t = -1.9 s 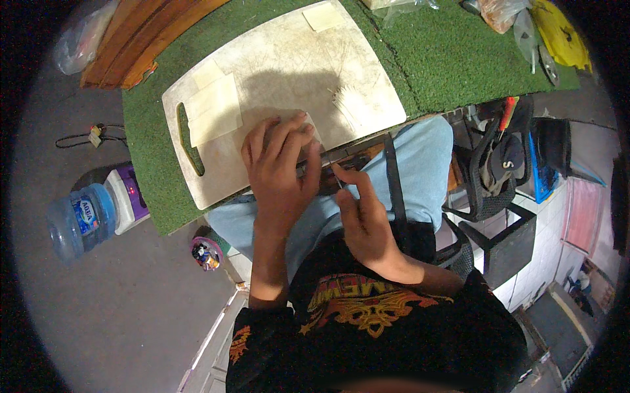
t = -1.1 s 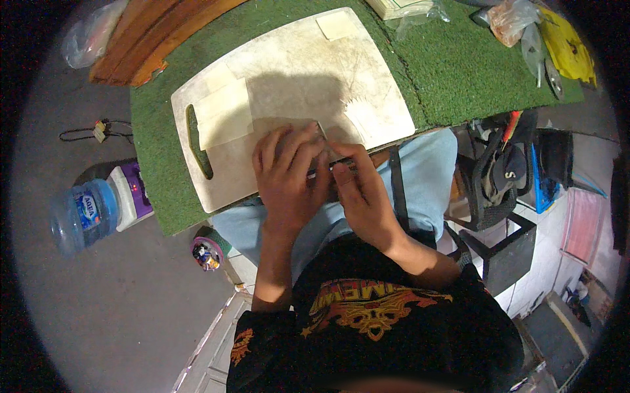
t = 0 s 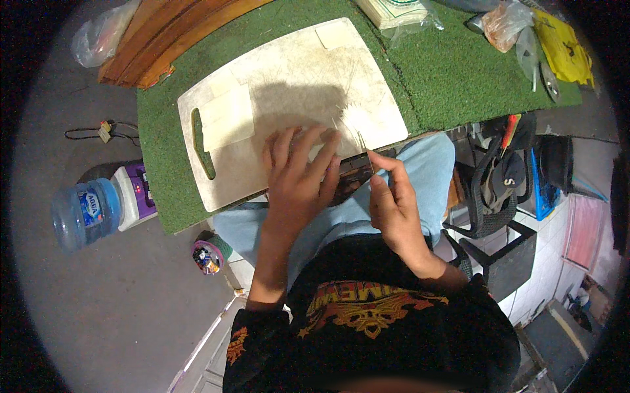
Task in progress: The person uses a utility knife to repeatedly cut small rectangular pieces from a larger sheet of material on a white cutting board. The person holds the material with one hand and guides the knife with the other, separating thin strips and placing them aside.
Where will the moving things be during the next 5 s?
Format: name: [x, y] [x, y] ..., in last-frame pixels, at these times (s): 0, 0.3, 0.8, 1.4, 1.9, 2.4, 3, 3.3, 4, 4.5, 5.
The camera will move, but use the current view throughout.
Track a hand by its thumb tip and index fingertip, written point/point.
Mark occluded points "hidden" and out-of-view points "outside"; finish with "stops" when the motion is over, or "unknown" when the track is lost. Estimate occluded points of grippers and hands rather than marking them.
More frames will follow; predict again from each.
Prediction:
thin metal utility knife: [368, 157] [374, 158] [350, 160] [355, 160] [363, 157] [353, 161] [343, 162] [338, 157] [340, 151] [330, 156] [329, 156]
left hand: [333, 160]/[336, 138] [341, 158]/[344, 133] [323, 165]/[320, 149] [326, 165]/[321, 150] [325, 164]/[322, 151] [326, 162]/[322, 152] [326, 162]/[322, 154] [325, 162]/[321, 153] [325, 163]/[321, 153] stops
right hand: [372, 181]/[367, 160] [376, 178]/[372, 157] [356, 185]/[351, 161] [363, 177]/[356, 157] [370, 172]/[363, 152] [358, 181]/[354, 153] [349, 184]/[349, 153] [345, 178]/[346, 150] [346, 171]/[342, 157] [338, 171]/[331, 160] [334, 169]/[329, 160]

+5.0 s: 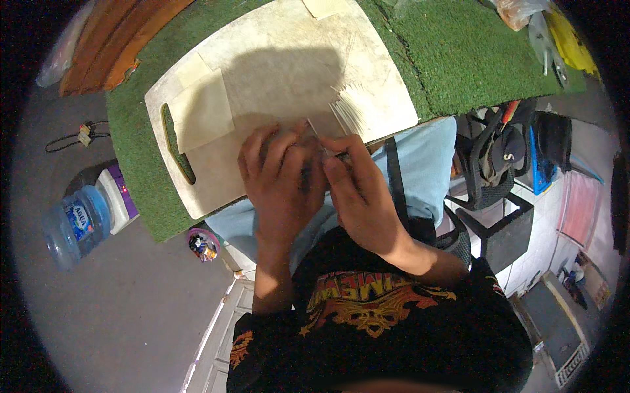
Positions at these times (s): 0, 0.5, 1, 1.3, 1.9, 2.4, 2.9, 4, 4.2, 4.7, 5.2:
thin metal utility knife: [322, 147] [324, 151] [325, 159] [326, 163] [330, 168] [359, 157] [363, 157] [317, 152] [317, 145] [317, 148] [320, 157]
left hand: [312, 157]/[308, 143] [314, 155]/[311, 138] [312, 153]/[309, 136] [310, 151]/[308, 142] [312, 149]/[309, 142] [314, 153]/[312, 142] [317, 154]/[317, 133] [308, 165]/[306, 150] [311, 161]/[307, 143] stops
right hand: [328, 163]/[321, 151] [331, 167]/[326, 153] [335, 177]/[330, 164] [335, 182]/[330, 168] [340, 189]/[335, 171] [362, 176]/[358, 159] [365, 174]/[360, 154] [321, 170]/[318, 159] [320, 163]/[317, 150] [321, 165]/[319, 155] [326, 176]/[326, 163]

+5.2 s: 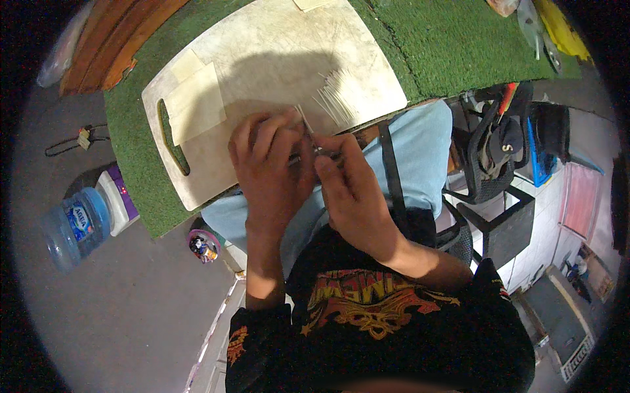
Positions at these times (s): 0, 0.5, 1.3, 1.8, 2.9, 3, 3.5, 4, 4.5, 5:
thin metal utility knife: [313, 142] [320, 154] [357, 147] [340, 147] [307, 130] [308, 133] [316, 151] [323, 162] [352, 159] [337, 149]
left hand: [301, 142]/[299, 128] [301, 139]/[300, 127] [317, 139]/[315, 120] [300, 142]/[297, 122] [301, 145]/[298, 128] [301, 143]/[297, 126] [300, 139]/[298, 126] [301, 139]/[299, 125] [309, 140]/[311, 122] [300, 138]/[298, 119]
right hand: [319, 161]/[319, 149] [326, 169]/[321, 152] [361, 165]/[357, 146] [345, 169]/[339, 142] [314, 150]/[307, 129] [316, 156]/[310, 135] [322, 169]/[315, 144] [327, 179]/[322, 154] [350, 179]/[348, 152] [339, 170]/[334, 145]

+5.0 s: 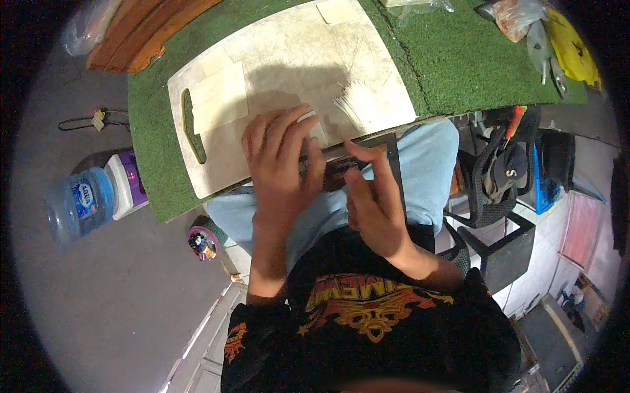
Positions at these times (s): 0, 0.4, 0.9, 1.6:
thin metal utility knife: [348, 155] [322, 139] [322, 132] [330, 159]
left hand: [315, 142]/[315, 124] [312, 145]/[313, 136] stops
right hand: [348, 175]/[345, 152] [329, 159]/[325, 141] [325, 151]/[323, 140] [334, 178]/[334, 157]

